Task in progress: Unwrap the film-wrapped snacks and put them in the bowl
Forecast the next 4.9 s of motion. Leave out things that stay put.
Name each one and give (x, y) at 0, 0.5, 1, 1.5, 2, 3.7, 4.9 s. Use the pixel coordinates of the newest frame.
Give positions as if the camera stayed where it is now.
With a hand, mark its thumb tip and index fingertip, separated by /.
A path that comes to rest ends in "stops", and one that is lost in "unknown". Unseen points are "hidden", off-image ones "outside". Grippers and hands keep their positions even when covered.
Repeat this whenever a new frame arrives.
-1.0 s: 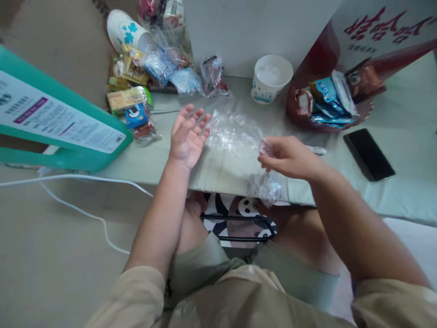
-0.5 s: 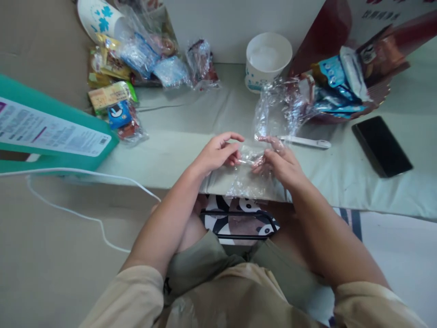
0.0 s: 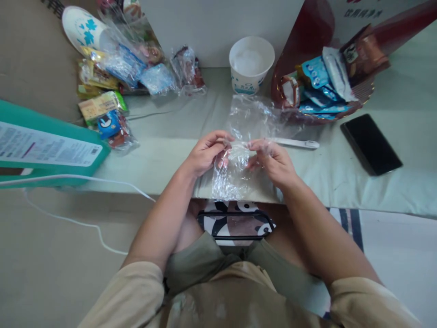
clear plastic film: (242, 153) (234, 153) (233, 162) (237, 155) (239, 146) (207, 166) (207, 166)
film-wrapped dark red snack: (188, 70) (188, 70) (188, 70) (188, 70) (188, 70) (188, 80) (240, 148)
left hand: (229, 148)/(231, 144) (227, 149)/(222, 147) (222, 142)/(218, 143) (227, 146)/(224, 141) (217, 143)/(211, 134) (173, 125)/(174, 134) (243, 148)/(232, 135)
right hand: (254, 150)/(247, 152) (267, 137)/(257, 129) (238, 153)/(247, 128) (243, 148)/(252, 149) (243, 155)/(251, 142) (180, 93)/(188, 86) (261, 151)/(261, 143)

